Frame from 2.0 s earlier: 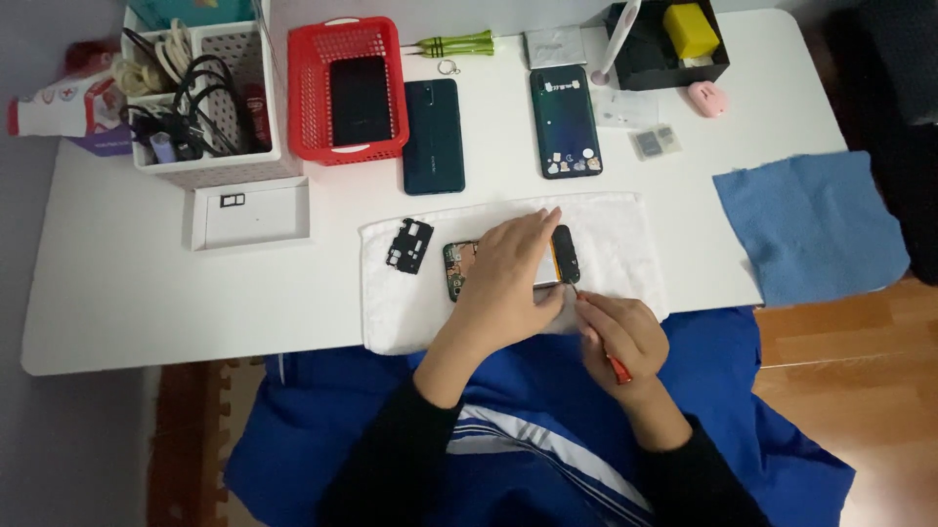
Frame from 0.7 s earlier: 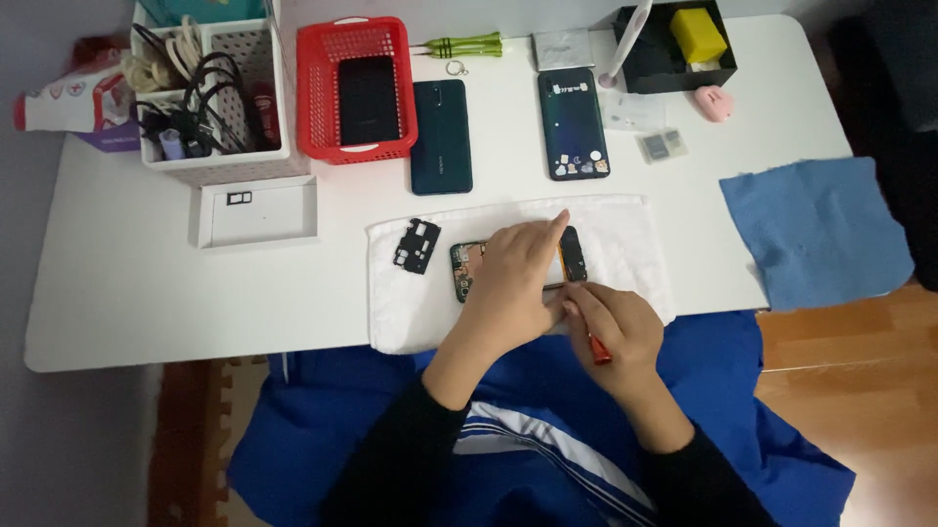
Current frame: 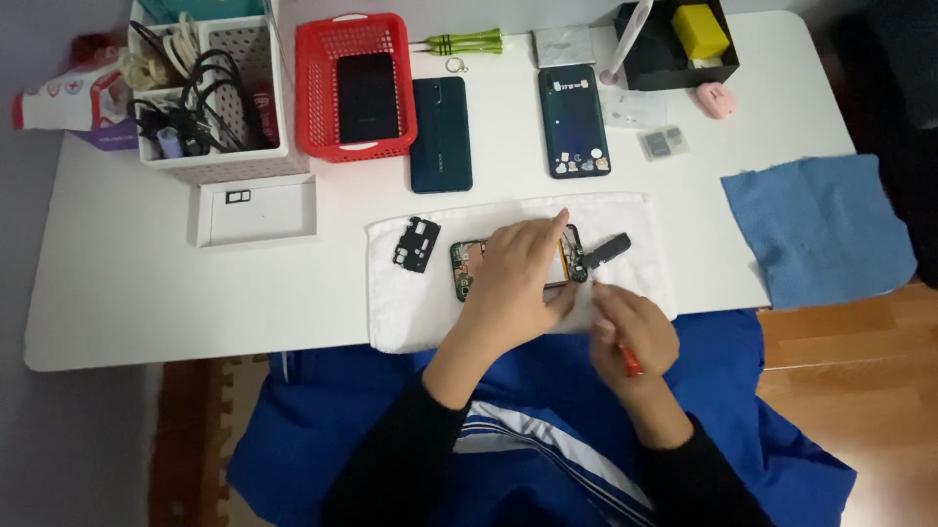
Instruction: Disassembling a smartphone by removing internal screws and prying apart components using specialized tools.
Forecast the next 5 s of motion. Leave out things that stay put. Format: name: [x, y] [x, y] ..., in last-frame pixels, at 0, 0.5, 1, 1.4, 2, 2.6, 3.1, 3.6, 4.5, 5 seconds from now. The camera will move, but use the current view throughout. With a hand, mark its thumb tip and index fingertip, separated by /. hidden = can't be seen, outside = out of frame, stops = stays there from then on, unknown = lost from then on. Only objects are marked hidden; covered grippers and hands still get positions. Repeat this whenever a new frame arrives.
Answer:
red precision screwdriver: [620, 340] [643, 265] [650, 302] [659, 289] [650, 293] [635, 299] [633, 299] [631, 299] [635, 298] [641, 295]
black motherboard cover with cutouts: [416, 244] [416, 244] [416, 244] [418, 246] [417, 241] [285, 215] [300, 219] stops
narrow black speaker cover: [607, 250] [606, 258] [608, 296] [391, 243] [413, 229] [270, 195] [280, 203] hidden hidden hidden
left hand: [568, 288]/[569, 210] [571, 284]/[571, 213] [584, 294]/[598, 286] [410, 234]/[399, 244] [420, 240]/[407, 230] [276, 196]/[262, 197] [265, 197]/[269, 209] [300, 207]/[304, 212] [279, 195]/[287, 219] [462, 258]/[468, 236]
right hand: [600, 317]/[597, 286] [623, 262]/[619, 258] [600, 301]/[629, 295] [620, 278]/[637, 278] [614, 280]/[624, 282] [607, 283]/[610, 291] [607, 284]/[607, 289] [606, 285]/[606, 288] [623, 283]/[621, 265] [627, 290]/[640, 249]

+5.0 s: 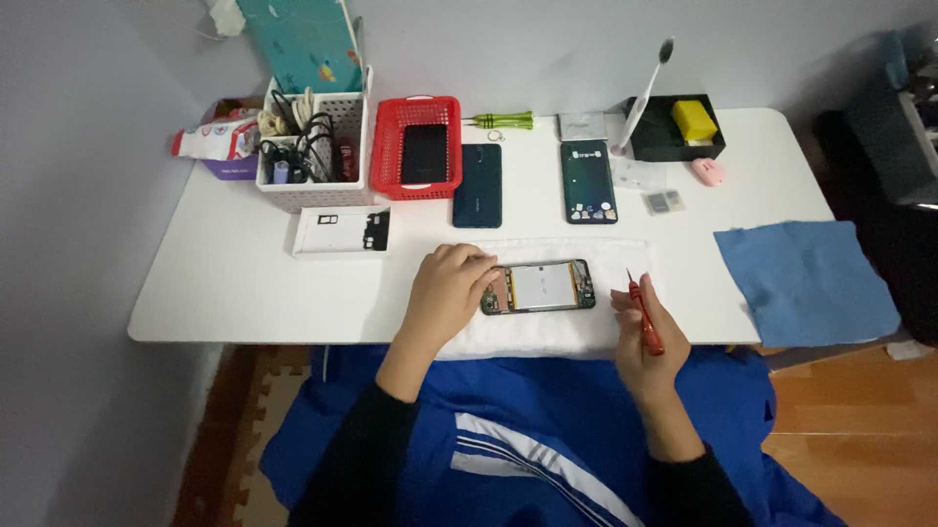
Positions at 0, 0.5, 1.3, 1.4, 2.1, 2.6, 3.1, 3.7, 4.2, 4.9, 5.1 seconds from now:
red precision screwdriver: [643, 315] [631, 311] [638, 303] [635, 305] [625, 307] [623, 306] [623, 307] [678, 281] [671, 275] [667, 268] [667, 268]
opened smartphone with exposed battery: [536, 287] [536, 287] [536, 287] [536, 287] [536, 287] [536, 287] [536, 287] [558, 285] stops
thin black antenna cable: hidden hidden hidden [448, 230] [347, 209] [348, 217] [339, 220] stops
left hand: [493, 275]/[499, 259] [484, 275]/[482, 280] [470, 237]/[475, 231] [415, 227]/[416, 220] [299, 218]/[303, 229] [304, 214]/[304, 223] [507, 318]/[503, 264] [535, 311]/[528, 256] stops
right hand: [631, 309]/[643, 277] [619, 306]/[625, 276] [621, 297]/[624, 290] [618, 297]/[620, 293] [614, 298]/[611, 293] [614, 299]/[610, 293] [615, 300]/[613, 285] [673, 268]/[662, 254] [651, 291]/[667, 252] [661, 289]/[662, 255] [659, 290]/[658, 258]

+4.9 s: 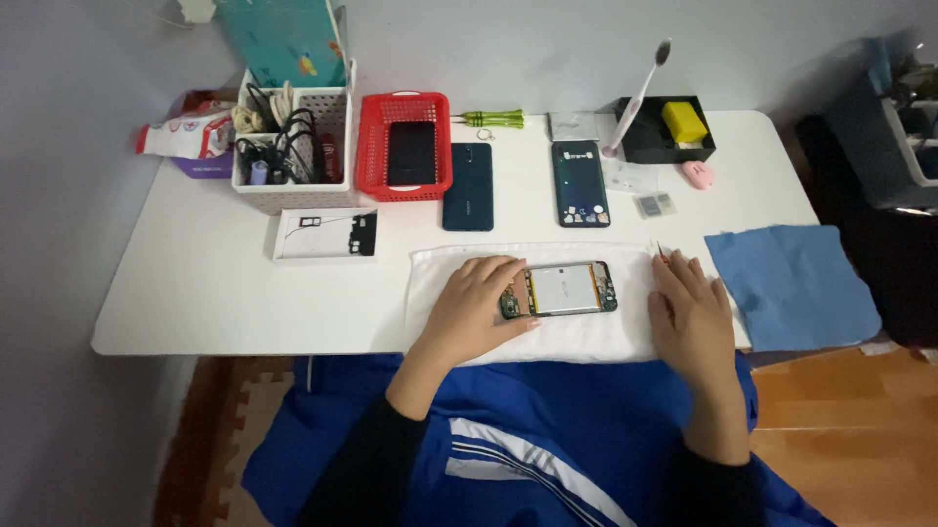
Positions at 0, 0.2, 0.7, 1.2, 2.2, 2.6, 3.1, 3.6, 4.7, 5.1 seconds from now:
metal tweezers: hidden hidden hidden [338, 51] [626, 410] [666, 368] [593, 364] [597, 363] [571, 332] [570, 332]
left hand: [536, 321]/[526, 261] [532, 324]/[525, 262] [415, 118]/[393, 109] [351, 92]/[343, 89] [579, 407]/[582, 401] [548, 324]/[524, 269] [530, 313]/[521, 272] stops
right hand: [654, 294]/[655, 259] [652, 295]/[651, 262] [643, 297]/[640, 263] [644, 291]/[640, 262] [592, 393]/[568, 370] [648, 354]/[643, 333] [574, 354]/[566, 343] [579, 353]/[572, 339] [555, 313]/[553, 306] [553, 314]/[549, 305]

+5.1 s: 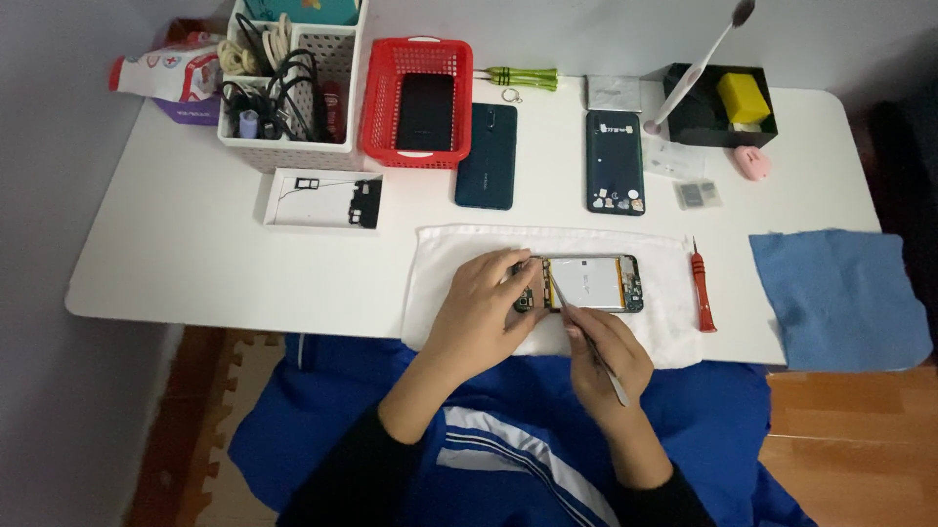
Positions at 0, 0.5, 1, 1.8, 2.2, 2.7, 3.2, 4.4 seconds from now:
metal tweezers: [589, 340] [576, 349] [579, 349] [602, 345] [695, 352] [705, 349] [708, 349] [627, 375]
tiny dark phone component: hidden hidden hidden [554, 270] [654, 277] [664, 280] [670, 265] [670, 265]
right hand: [572, 318]/[569, 307] [551, 325]/[551, 314] [555, 321]/[558, 311] [575, 326]/[576, 318] [684, 345]/[688, 325] [703, 332]/[698, 322] [707, 331]/[697, 321] [614, 361]/[603, 346]

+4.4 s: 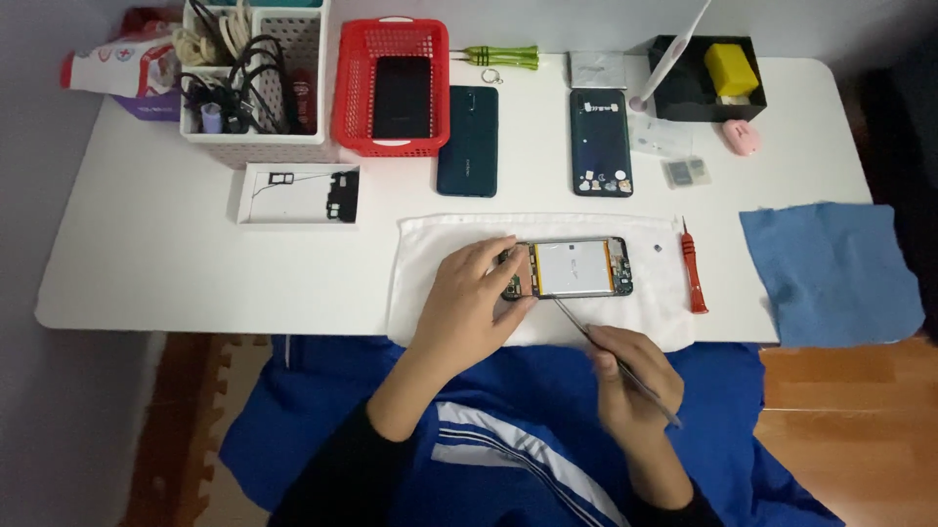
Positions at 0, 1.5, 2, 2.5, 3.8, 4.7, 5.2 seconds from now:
metal tweezers: [617, 362] [565, 376] [557, 373] [531, 370] [524, 362] [527, 370] [530, 368]
right hand: [603, 348]/[592, 333] [550, 355]/[548, 342] [547, 351]/[544, 341] [509, 354]/[530, 348] [510, 333]/[517, 341] [508, 330]/[507, 343] [510, 322]/[512, 340]

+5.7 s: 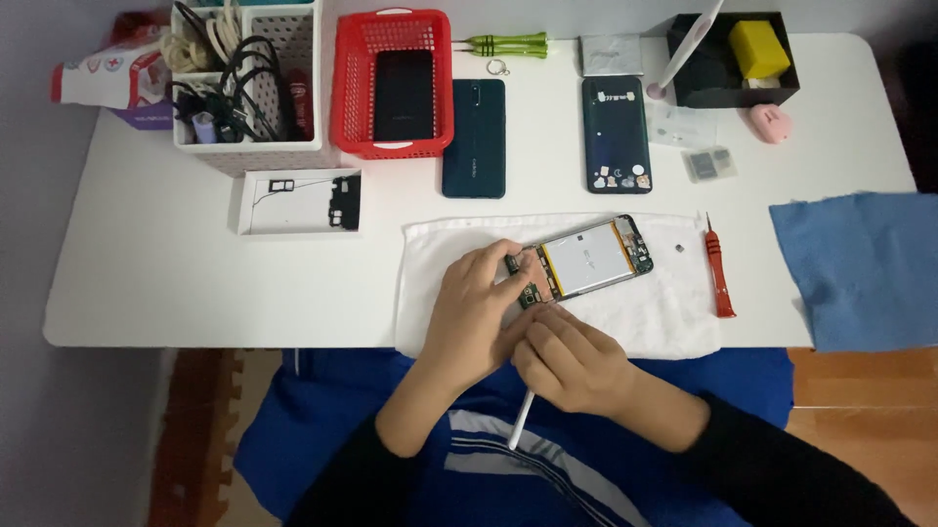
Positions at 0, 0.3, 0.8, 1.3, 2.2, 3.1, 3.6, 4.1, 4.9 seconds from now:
metal tweezers: [535, 373] [541, 375] [569, 379] [662, 387] [623, 369] [549, 384] [561, 386] [570, 379] [643, 378]
left hand: [536, 305]/[533, 262] [540, 311]/[534, 265] [541, 308]/[534, 262] [543, 307]/[532, 259] [545, 305]/[531, 260] [544, 305]/[531, 260] [543, 307]/[531, 259] [544, 309]/[548, 284] [544, 311]/[549, 277]
right hand: [520, 328]/[520, 344] [526, 329]/[523, 346] [556, 361]/[560, 337] [644, 380]/[640, 341] [599, 358]/[589, 328] [552, 361]/[542, 330] [572, 369]/[540, 349] [579, 358]/[547, 347] [621, 367]/[621, 337]

